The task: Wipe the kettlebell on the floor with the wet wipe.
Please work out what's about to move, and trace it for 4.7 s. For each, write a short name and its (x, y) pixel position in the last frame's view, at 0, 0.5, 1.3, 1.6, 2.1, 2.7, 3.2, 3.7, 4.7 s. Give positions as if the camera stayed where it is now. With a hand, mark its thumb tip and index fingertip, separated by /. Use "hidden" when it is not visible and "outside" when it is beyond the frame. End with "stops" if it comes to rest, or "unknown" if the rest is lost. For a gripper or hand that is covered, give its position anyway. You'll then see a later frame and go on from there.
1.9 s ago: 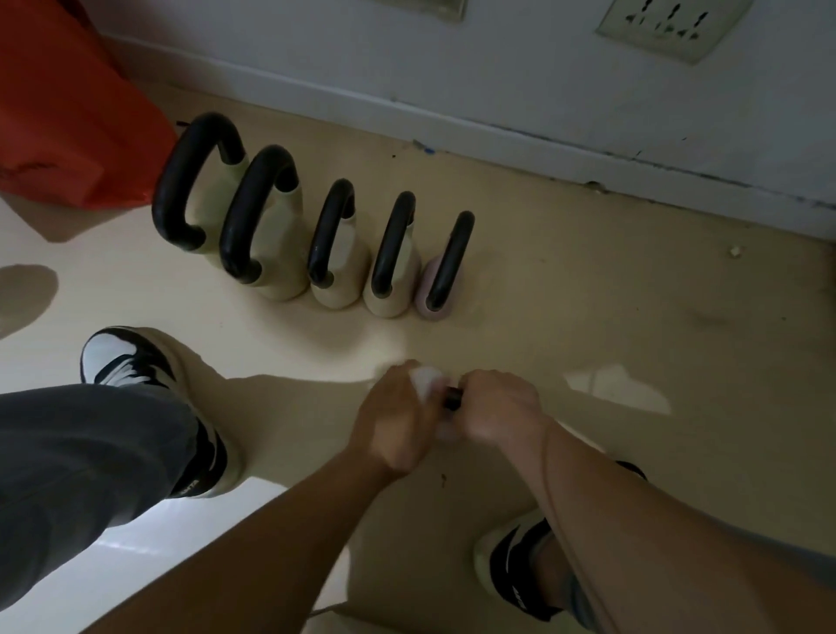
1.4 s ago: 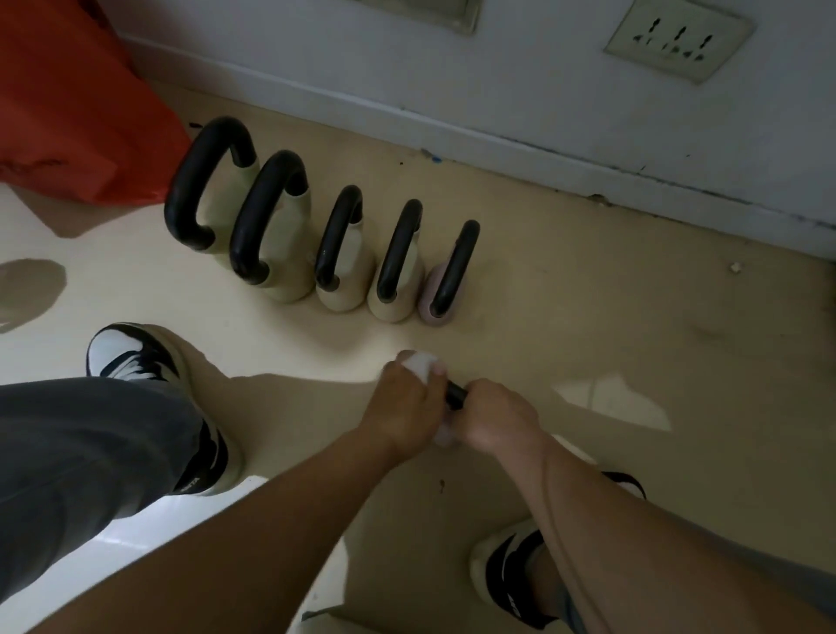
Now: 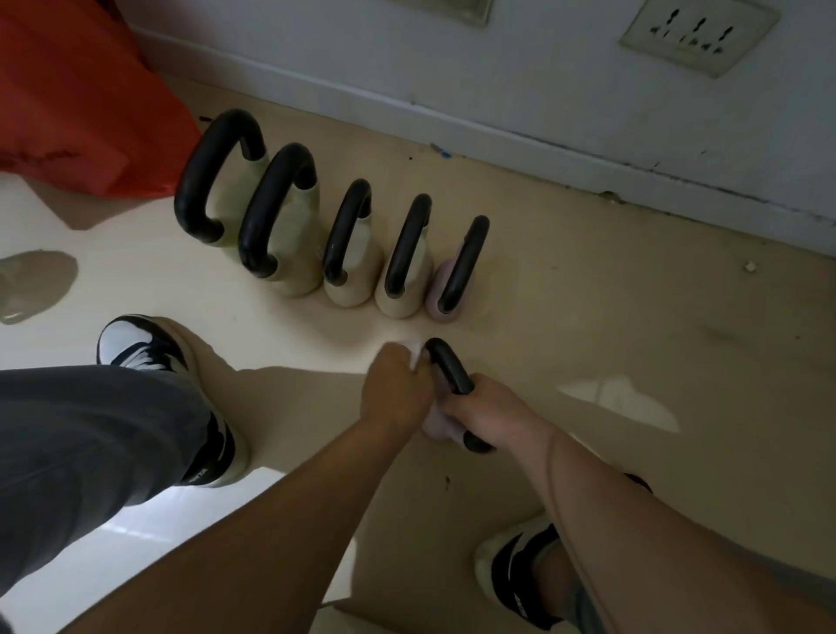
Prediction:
small pink kettlebell with black handle: (451, 396) (457, 425) (446, 403) (439, 391) (444, 391) (446, 438) (446, 438) (440, 403) (440, 409)
white wet wipe: (414, 353) (431, 336) (462, 365) (462, 406) (460, 426) (430, 406) (469, 378) (455, 335) hidden
left hand: (418, 347)/(420, 362) (452, 343)/(459, 348) (479, 374)/(450, 348) (470, 413)/(443, 371) (478, 437)/(443, 378) (435, 375)/(432, 371) (446, 371)/(434, 361) (430, 436)/(434, 413) (391, 456)/(439, 393)
right hand: (437, 397)/(451, 408) (478, 360)/(452, 380) (464, 359)/(440, 385) (453, 351)/(434, 381) (453, 348)/(435, 389) (462, 323)/(454, 349) (489, 347)/(471, 369) (446, 349)/(438, 339) (429, 342)/(425, 367)

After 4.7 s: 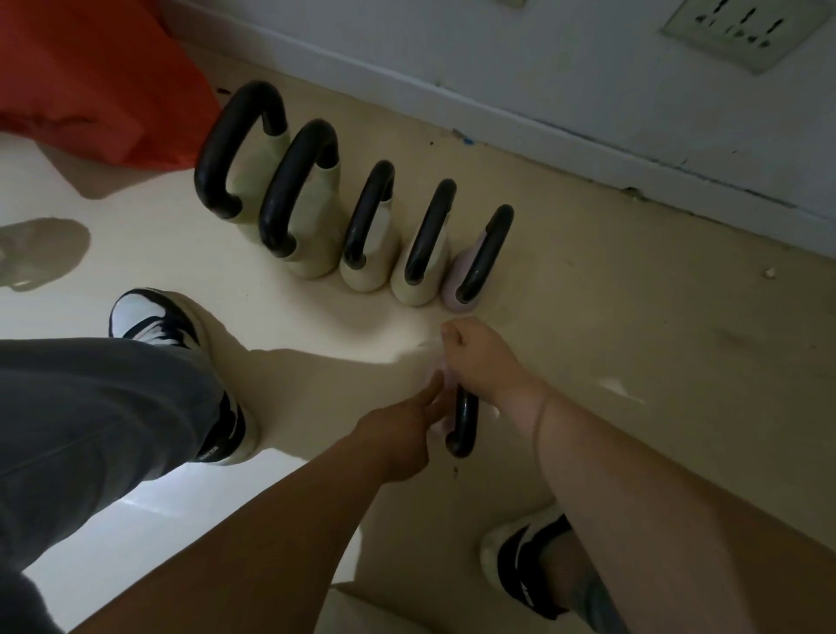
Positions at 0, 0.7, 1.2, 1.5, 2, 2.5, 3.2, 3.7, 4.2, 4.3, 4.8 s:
small pink kettlebell with black handle: (458, 399) (464, 379) (442, 404) (460, 382) (463, 389) (455, 405) (455, 405) (455, 405) (455, 405) (455, 405) (459, 399)
white wet wipe: hidden (488, 370) (455, 340) (443, 397) (483, 378) (493, 400) (461, 405) (450, 430) (438, 456) (453, 418) (473, 341)
left hand: (404, 443)/(454, 383) (435, 425)/(437, 403) (405, 418)/(424, 376) (405, 442)/(405, 420) (386, 450)/(390, 444) (383, 437)/(383, 433) (369, 445)/(375, 432) (373, 448)/(376, 444) (376, 449)/(380, 445) (380, 448)/(384, 440) (431, 405)/(432, 402)
right hand: (448, 331)/(443, 355) (446, 370)/(493, 364) (454, 382)/(473, 330) (471, 389)/(462, 375) (445, 384)/(488, 360) (403, 426)/(430, 434) (413, 463)/(443, 443) (426, 434)/(441, 412) (440, 434)/(446, 418) (453, 399)/(463, 393) (500, 341)/(472, 358)

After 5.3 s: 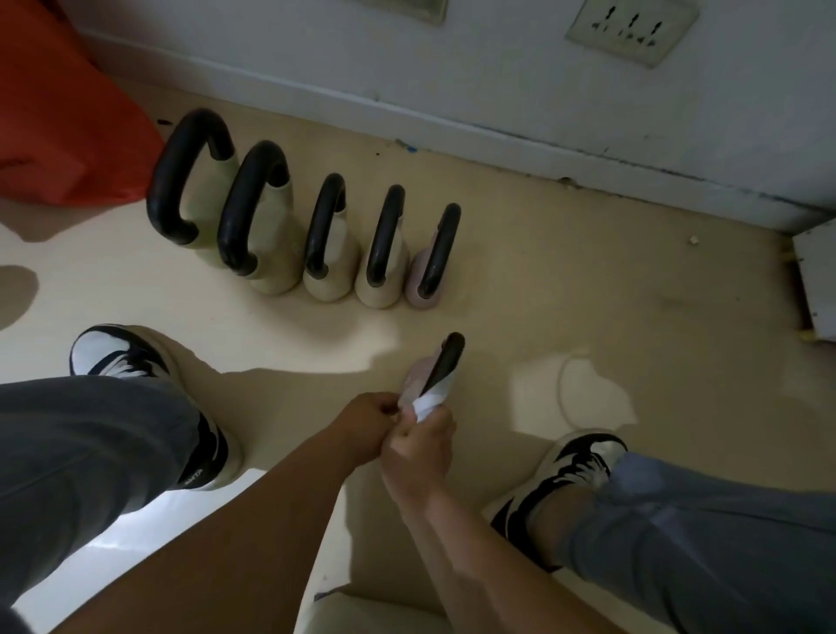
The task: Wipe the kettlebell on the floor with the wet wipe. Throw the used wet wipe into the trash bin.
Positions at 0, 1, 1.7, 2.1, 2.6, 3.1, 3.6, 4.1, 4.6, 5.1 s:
small pink kettlebell with black handle: (432, 374) (438, 381) (450, 380) (489, 290) (489, 272) (482, 284) (482, 284) (482, 284) hidden hidden
white wet wipe: (434, 396) (423, 432) (442, 361) (474, 273) (475, 259) (524, 256) (786, 86) outside hidden hidden
left hand: (405, 422)/(413, 411) (410, 414)/(413, 424) (424, 364)/(439, 370) (460, 308)/(470, 319) (466, 301)/(470, 313) (490, 280)/(498, 294) (796, 51)/(777, 82) outside unknown
right hand: (408, 407)/(425, 408) (451, 419)/(438, 434) (485, 320)/(444, 336) (509, 253)/(501, 257) (503, 236)/(492, 234) (551, 218)/(530, 230) outside/(735, 74) outside unknown

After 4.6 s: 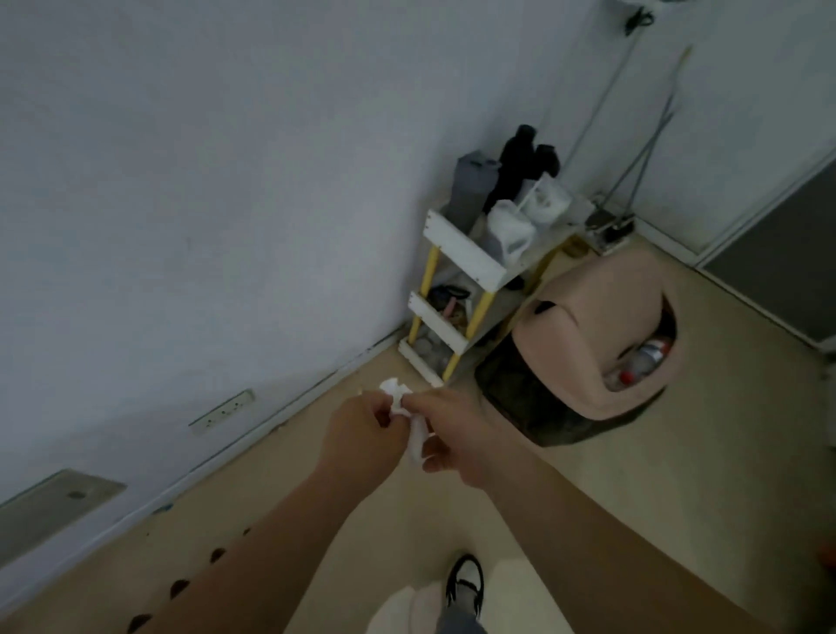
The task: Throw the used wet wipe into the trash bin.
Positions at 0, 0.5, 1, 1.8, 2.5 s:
white wet wipe: (408, 413) (655, 350) (673, 327) hidden hidden
left hand: (406, 414)/(396, 437) (659, 358)/(673, 354) (640, 322)/(644, 324) (597, 312)/(602, 308) (601, 323)/(592, 289)
right hand: (401, 400)/(402, 411) (643, 334)/(634, 348) (669, 322)/(678, 324) (607, 372)/(603, 381) (633, 356)/(635, 365)

